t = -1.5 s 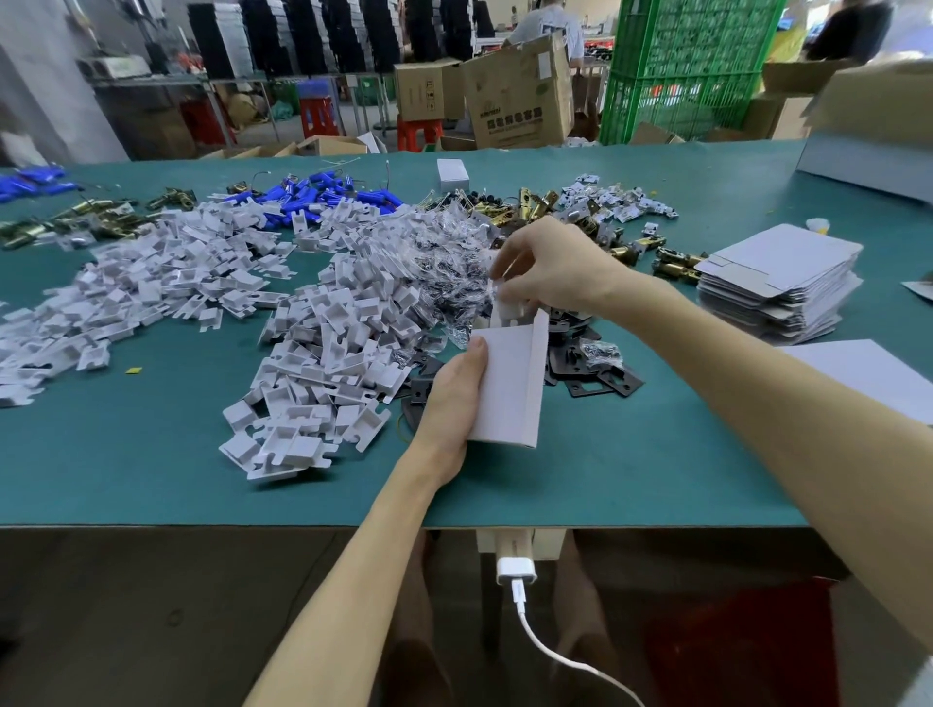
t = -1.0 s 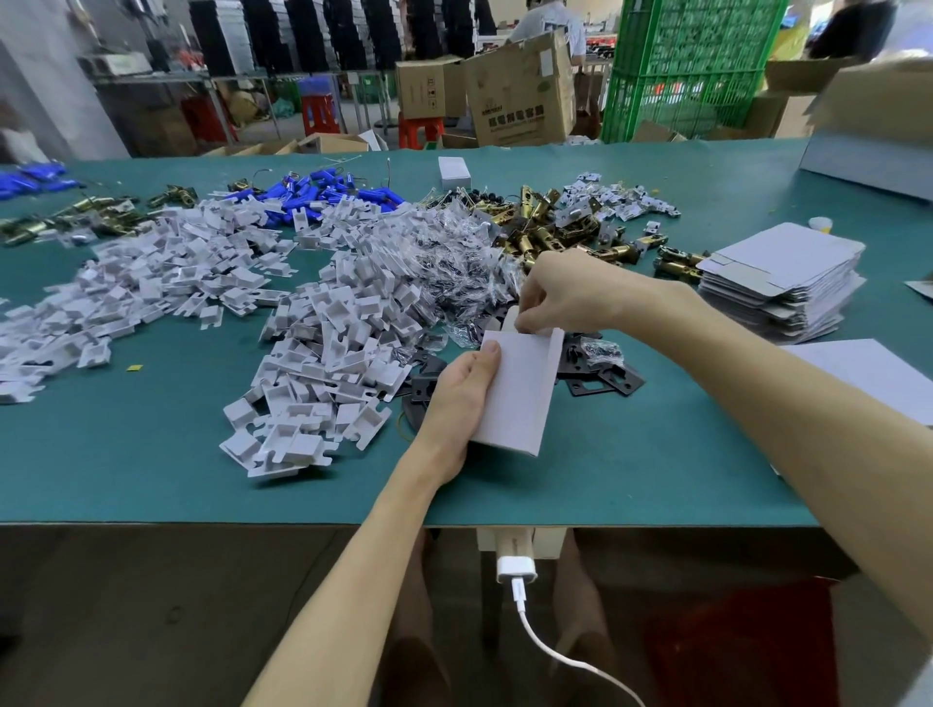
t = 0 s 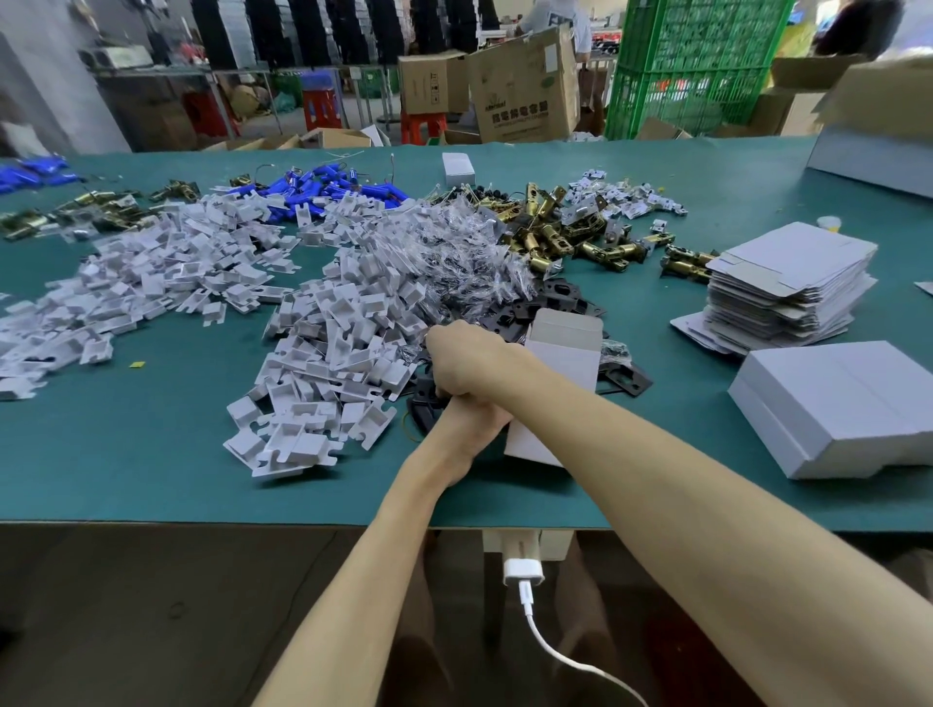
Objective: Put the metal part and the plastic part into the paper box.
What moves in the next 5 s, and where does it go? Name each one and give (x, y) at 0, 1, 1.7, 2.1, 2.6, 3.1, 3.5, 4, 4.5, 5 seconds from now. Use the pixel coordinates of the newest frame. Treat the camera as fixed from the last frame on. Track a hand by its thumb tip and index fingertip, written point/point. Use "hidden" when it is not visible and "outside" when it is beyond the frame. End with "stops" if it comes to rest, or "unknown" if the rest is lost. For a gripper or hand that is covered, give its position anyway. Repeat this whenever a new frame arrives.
white paper box: (555, 391) (545, 391) (550, 390) (550, 392) (550, 393) (550, 393) (550, 386) (561, 368) (562, 367) (550, 382)
black metal plate: hidden (459, 252) (552, 293) hidden hidden hidden hidden hidden hidden hidden
left hand: (518, 389)/(519, 377) (536, 376)/(526, 360) (544, 377)/(535, 348) (543, 377)/(535, 350) (541, 378)/(535, 353) (541, 380)/(535, 356) (543, 376)/(534, 352) (535, 393)/(531, 364) (531, 389)/(532, 359) (539, 373)/(529, 342)
right hand: (454, 362)/(449, 361) (459, 265)/(464, 248) (550, 293)/(557, 276) (541, 315)/(536, 329) (517, 326)/(542, 337) (518, 328)/(568, 354) (512, 287)/(540, 305) (445, 326)/(441, 336) (452, 328)/(452, 337) (489, 235)/(498, 254)

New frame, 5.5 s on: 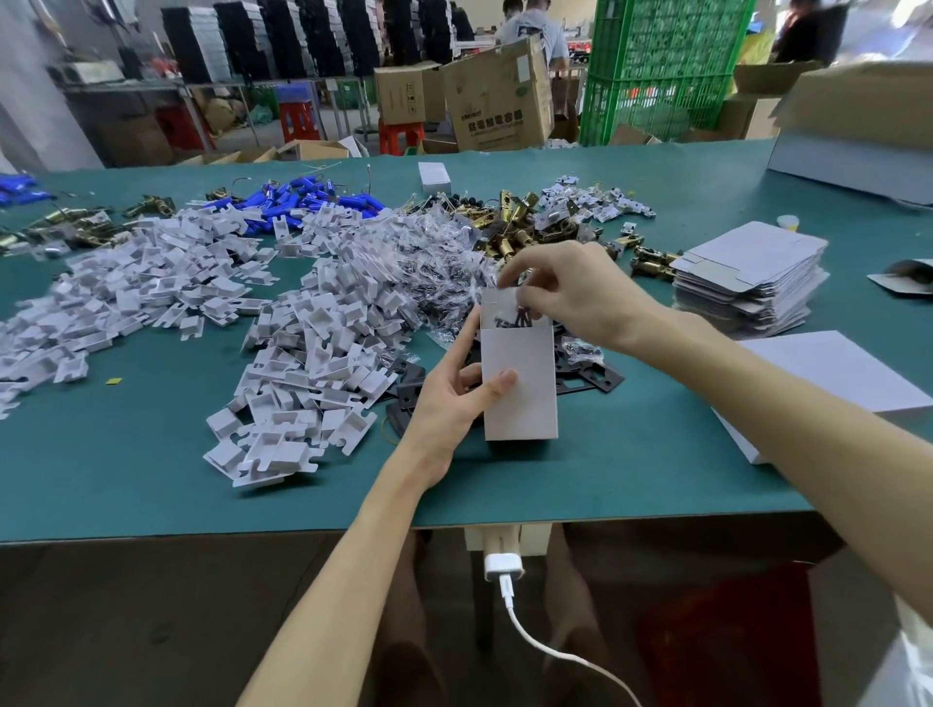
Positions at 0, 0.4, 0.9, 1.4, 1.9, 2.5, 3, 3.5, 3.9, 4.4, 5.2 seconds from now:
white paper box: (519, 379) (521, 382) (514, 380) (517, 387) (515, 416) (512, 425) (513, 426) (516, 430) (516, 427) (536, 423) (537, 425)
left hand: (515, 369)/(479, 308) (515, 369)/(482, 309) (505, 368)/(481, 312) (504, 364)/(493, 343) (491, 367)/(503, 361) (492, 366)/(492, 325) (497, 372)/(502, 365) (484, 366)/(479, 382) (481, 362)/(471, 379) (495, 370)/(481, 380) (501, 367)/(493, 383)
right hand: (523, 288)/(498, 288) (535, 312)/(512, 332) (530, 321)/(516, 303) (534, 348)/(534, 321) (533, 361)/(533, 369) (529, 363)/(547, 352) (523, 371)/(530, 366) (517, 378)/(521, 376) (522, 386)/(517, 371) (537, 381)/(523, 365) (538, 383)/(526, 373)

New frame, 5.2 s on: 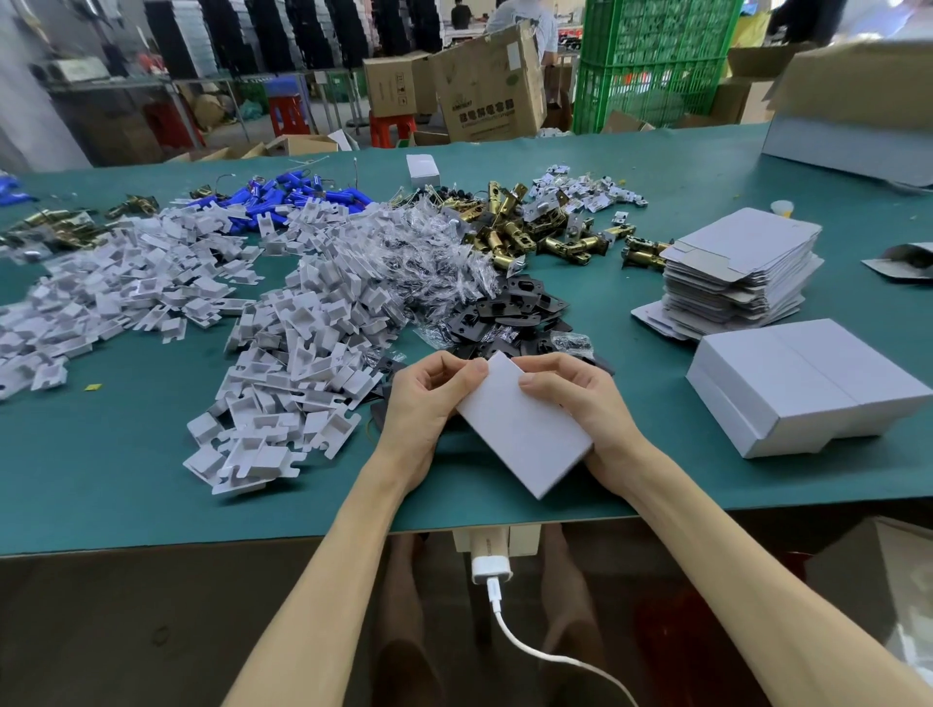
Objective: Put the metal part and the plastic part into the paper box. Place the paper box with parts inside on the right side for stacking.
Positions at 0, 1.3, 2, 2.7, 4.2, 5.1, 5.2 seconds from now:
white paper box: (523, 424) (520, 430) (522, 425) (523, 427) (576, 391) (790, 361) (790, 361)
left hand: (486, 365)/(478, 381) (487, 372)/(490, 363) (495, 384)/(498, 356) (496, 379)/(505, 361) (465, 360)/(492, 380) (473, 368)/(495, 391) (473, 368)/(494, 390)
right hand: (523, 381)/(511, 370) (517, 383)/(508, 364) (522, 379)/(515, 363) (522, 378)/(521, 368) (543, 374)/(569, 322) (674, 286)/(723, 264) (679, 287)/(716, 273)

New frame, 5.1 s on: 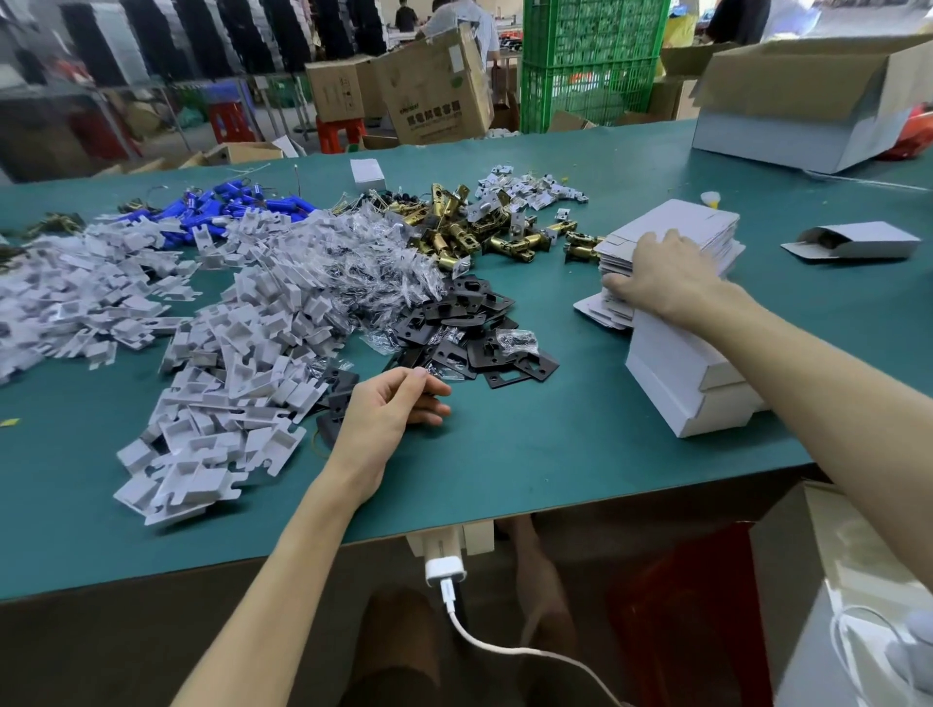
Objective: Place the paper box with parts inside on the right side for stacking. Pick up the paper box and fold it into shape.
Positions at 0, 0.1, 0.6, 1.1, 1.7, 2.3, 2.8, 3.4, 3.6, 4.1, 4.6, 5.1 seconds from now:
white paper box: (676, 226) (676, 226) (615, 211) (400, 341) (380, 337) (396, 333) (396, 339) (387, 345) (390, 346) (404, 352) (429, 386) (436, 392)
left hand: (419, 371)/(441, 392) (418, 371)/(440, 391) (417, 369)/(442, 388) (347, 342)/(415, 343) (360, 323)/(404, 333) (441, 401)/(438, 330) (442, 404)/(437, 327) (432, 392)/(429, 334) (425, 384)/(428, 346) (388, 345)/(410, 346) (399, 358)/(418, 363) (408, 360)/(418, 357)
right hand: (608, 277)/(653, 254) (613, 278)/(647, 263) (640, 225)/(620, 232) (450, 393)/(429, 359) (448, 373)/(425, 354) (451, 386)/(434, 363) (453, 396)/(434, 355) (453, 383)/(441, 354) (452, 376)/(435, 359) (451, 352)/(429, 378) (460, 373)/(447, 395) (462, 359)/(451, 385)

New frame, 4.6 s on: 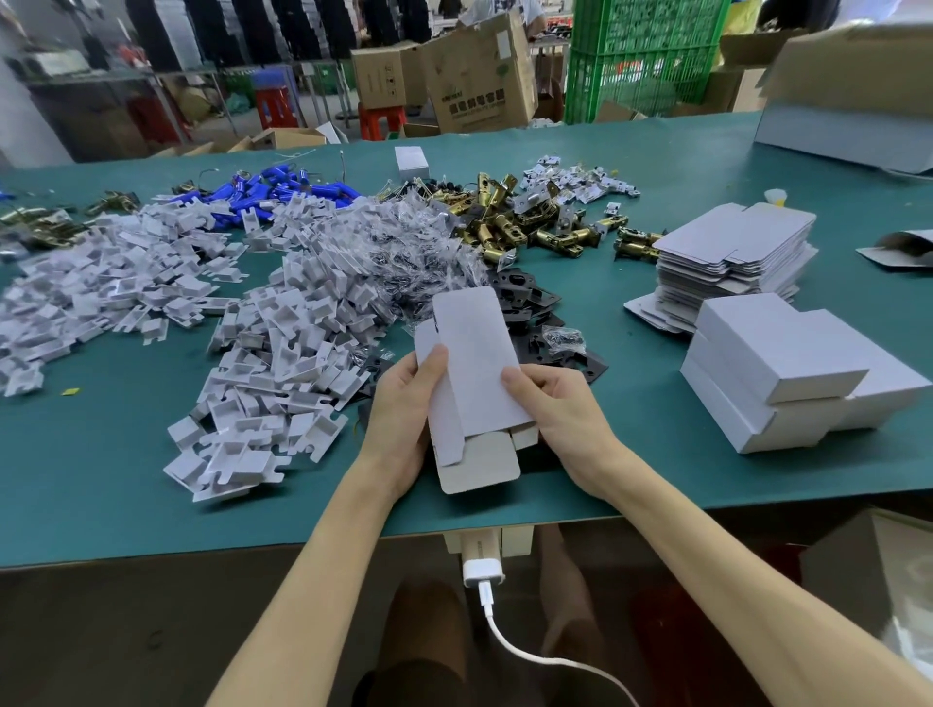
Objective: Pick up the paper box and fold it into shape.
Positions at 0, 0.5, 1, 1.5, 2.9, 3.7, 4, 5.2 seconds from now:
white paper box: (474, 382) (481, 389) (495, 389) (494, 393) (504, 421) (505, 427) (507, 430) (501, 440)
left hand: (444, 352)/(462, 357) (453, 354)/(463, 352) (477, 365)/(474, 336) (474, 365)/(467, 333) (459, 356)/(487, 375) (453, 354)/(483, 378) (454, 357)/(481, 386) (441, 350)/(463, 387)
right hand: (507, 370)/(491, 393) (511, 356)/(496, 383) (524, 358)/(510, 322) (520, 342)/(504, 322) (511, 360)/(498, 359) (508, 360)/(496, 360) (507, 363)/(493, 365) (494, 377)/(485, 375)

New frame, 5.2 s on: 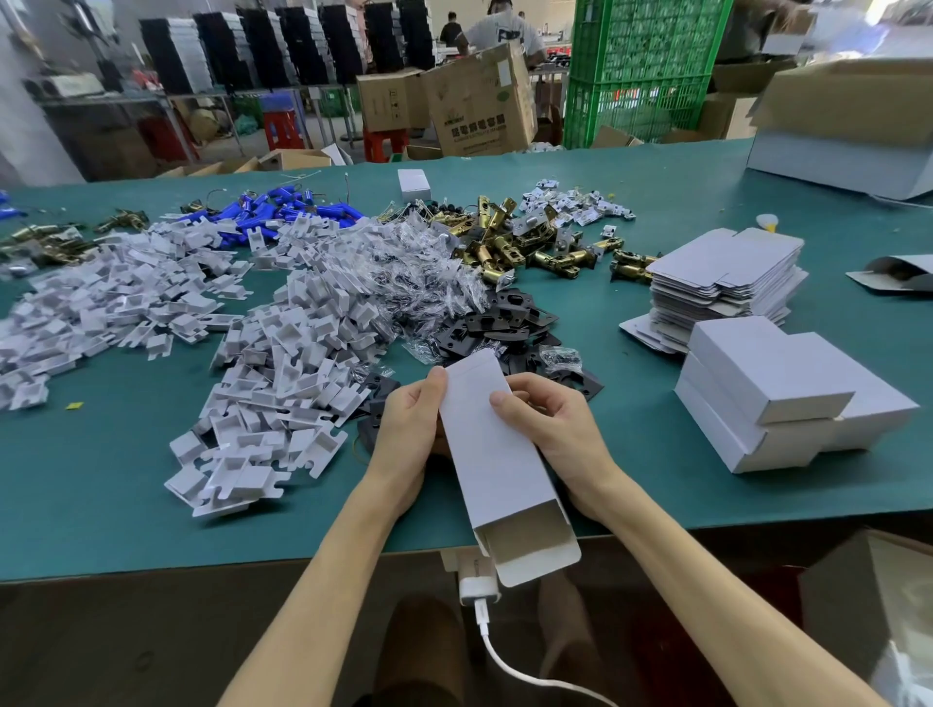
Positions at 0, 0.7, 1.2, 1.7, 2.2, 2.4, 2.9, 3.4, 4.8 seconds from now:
white paper box: (499, 458) (501, 455) (498, 458) (515, 458) (462, 380) (471, 372) (531, 378) (519, 368) (504, 364)
left hand: (440, 368)/(462, 404) (443, 372)/(457, 409) (442, 376)/(460, 402) (491, 387)/(498, 388) (397, 352)/(407, 345) (408, 359)/(416, 338) (470, 382)/(483, 370) (464, 384)/(484, 371) (431, 382)/(435, 363)
right hand: (492, 395)/(483, 393) (495, 392)/(486, 395) (493, 391)/(484, 391) (506, 383)/(501, 387) (503, 381)/(498, 372) (515, 374)/(518, 366) (561, 354)/(552, 357) (541, 373)/(544, 361) (519, 376)/(517, 359)

